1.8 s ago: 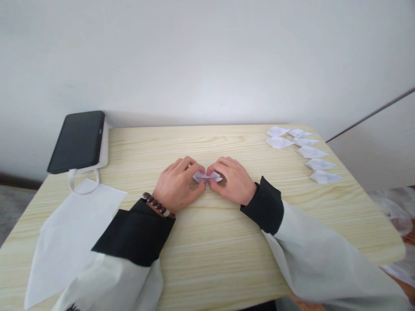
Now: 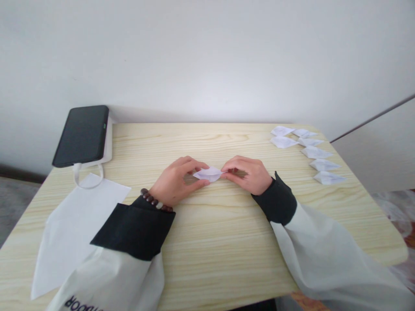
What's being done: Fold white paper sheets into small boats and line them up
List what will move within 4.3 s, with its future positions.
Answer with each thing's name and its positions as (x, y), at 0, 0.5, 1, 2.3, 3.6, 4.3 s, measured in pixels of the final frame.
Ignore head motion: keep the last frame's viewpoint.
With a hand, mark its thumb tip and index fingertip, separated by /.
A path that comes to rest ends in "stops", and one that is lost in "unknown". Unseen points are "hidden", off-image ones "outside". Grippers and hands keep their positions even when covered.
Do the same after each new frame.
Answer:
white paper boat: (209, 175) (212, 173) (212, 172) (210, 172) (209, 173) (249, 159)
left hand: (209, 181)/(208, 170) (198, 170)/(201, 172) (199, 172)/(199, 166) (207, 176)/(209, 170) (196, 170)/(197, 173) (211, 182)/(210, 167)
right hand: (221, 176)/(222, 174) (227, 168)/(224, 170) (224, 175)/(225, 168) (215, 175)/(212, 172) (224, 171)/(221, 173) (265, 159)/(262, 159)

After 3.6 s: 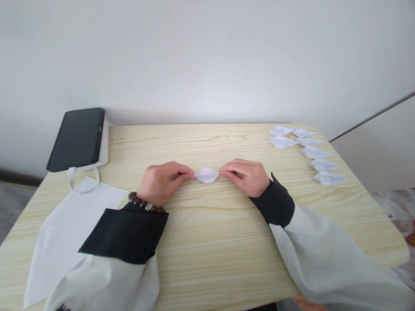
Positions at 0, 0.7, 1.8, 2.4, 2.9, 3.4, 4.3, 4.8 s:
white paper boat: (207, 175) (248, 160) (284, 156) stops
white paper sheet: (57, 251) (57, 251) (57, 251) (84, 235) (109, 225) (202, 170) (216, 169) (219, 169)
left hand: (193, 173)/(195, 175) (208, 184)/(208, 169) (185, 212)/(177, 189) (81, 258)/(77, 229) (57, 251)/(101, 204) (188, 165)/(198, 154) (184, 139)/(206, 155) (213, 165)/(209, 155)
right hand: (222, 173)/(218, 176) (263, 160)/(260, 160) (248, 173)/(242, 169) (208, 184)/(200, 180) (207, 185)/(199, 181) (211, 169)/(206, 153) (233, 161)/(218, 159) (232, 160)/(224, 155)

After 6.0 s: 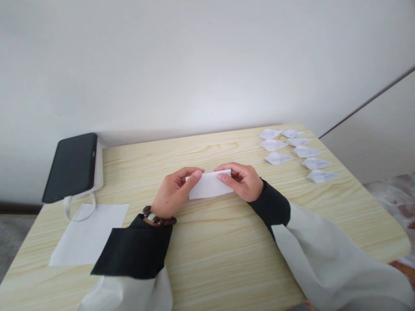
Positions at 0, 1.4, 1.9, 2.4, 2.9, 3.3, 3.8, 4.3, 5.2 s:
white paper sheet: (210, 184) (210, 186) (211, 187) (214, 192) (202, 185) (214, 193) (220, 187) (216, 193) (210, 191)
left hand: (203, 173)/(204, 174) (204, 176)/(203, 178) (208, 177)/(206, 180) (211, 183)/(211, 185) (198, 176)/(197, 179) (210, 184)/(210, 186) (196, 184)/(201, 185) (211, 187)/(212, 188) (207, 184)/(206, 188)
right hand: (219, 178)/(214, 175) (218, 180)/(214, 176) (217, 181)/(214, 177) (217, 184)/(217, 187) (232, 175)/(230, 179) (216, 186)/(213, 187) (225, 179)/(223, 182) (217, 185)/(217, 188) (221, 182)/(222, 186)

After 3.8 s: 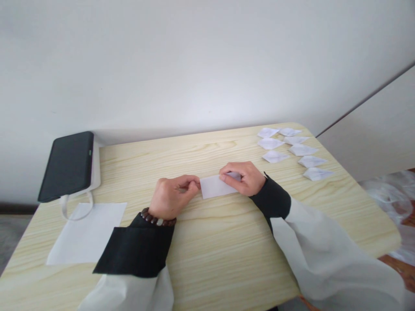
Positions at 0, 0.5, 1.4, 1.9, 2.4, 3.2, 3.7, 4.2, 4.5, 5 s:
white paper sheet: (219, 185) (215, 190) (209, 189) (213, 188) (212, 188) (214, 188) (211, 189) (213, 189) (214, 188) (213, 184)
left hand: (195, 182)/(200, 183) (210, 184)/(211, 186) (206, 181)/(205, 185) (199, 180)/(200, 185) (196, 180)/(199, 184) (193, 181)/(198, 183) (204, 182)/(206, 180) (195, 182)/(197, 185) (192, 181)/(193, 185) (207, 192)/(212, 181)
right hand: (224, 176)/(222, 179) (216, 183)/(216, 185) (220, 179)/(221, 183) (222, 178)/(223, 183) (222, 178)/(225, 183) (225, 178)/(229, 183) (223, 179)/(224, 183) (226, 177)/(225, 182) (227, 176)/(228, 181) (217, 175)/(222, 176)

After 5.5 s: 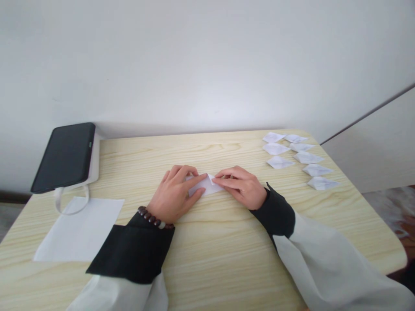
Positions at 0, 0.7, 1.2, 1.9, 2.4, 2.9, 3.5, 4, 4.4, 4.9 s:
white paper sheet: (208, 185) (207, 185) (207, 186) (208, 186) (210, 186) (211, 185) (209, 183) (208, 191) (210, 196) (209, 189)
left hand: (202, 188)/(208, 176) (201, 189)/(210, 176) (201, 188)/(209, 176) (201, 189)/(209, 176) (207, 184)/(208, 176) (207, 182)/(208, 177) (205, 181)/(204, 176) (207, 181)/(204, 177) (214, 183)/(216, 185) (209, 178)/(209, 180)
right hand: (223, 183)/(211, 184) (224, 186)/(213, 185) (225, 188)/(215, 188) (225, 188)/(214, 188) (225, 190)/(214, 188) (229, 191)/(219, 189) (234, 185)/(228, 187) (216, 182)/(215, 180) (218, 185)/(220, 186) (227, 186)/(226, 187)

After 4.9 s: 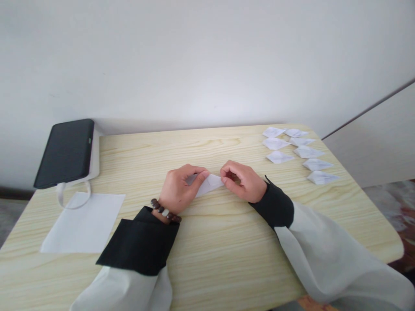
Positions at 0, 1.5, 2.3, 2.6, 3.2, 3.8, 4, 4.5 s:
white paper sheet: (208, 184) (214, 198) (214, 190) (215, 192) (211, 170) (214, 167) (214, 166) (212, 163)
left hand: (208, 173)/(208, 175) (214, 183)/(214, 188) (208, 179)/(211, 178) (203, 183)/(215, 184) (204, 177)/(208, 174) (209, 186)/(215, 175) (209, 186)/(215, 174) (209, 187)/(218, 172)
right hand: (225, 181)/(225, 181) (222, 185)/(225, 190) (233, 172)/(235, 179) (229, 171)/(229, 171) (224, 183)/(217, 178) (223, 182)/(220, 180) (221, 183)/(217, 182) (221, 169)/(227, 173)

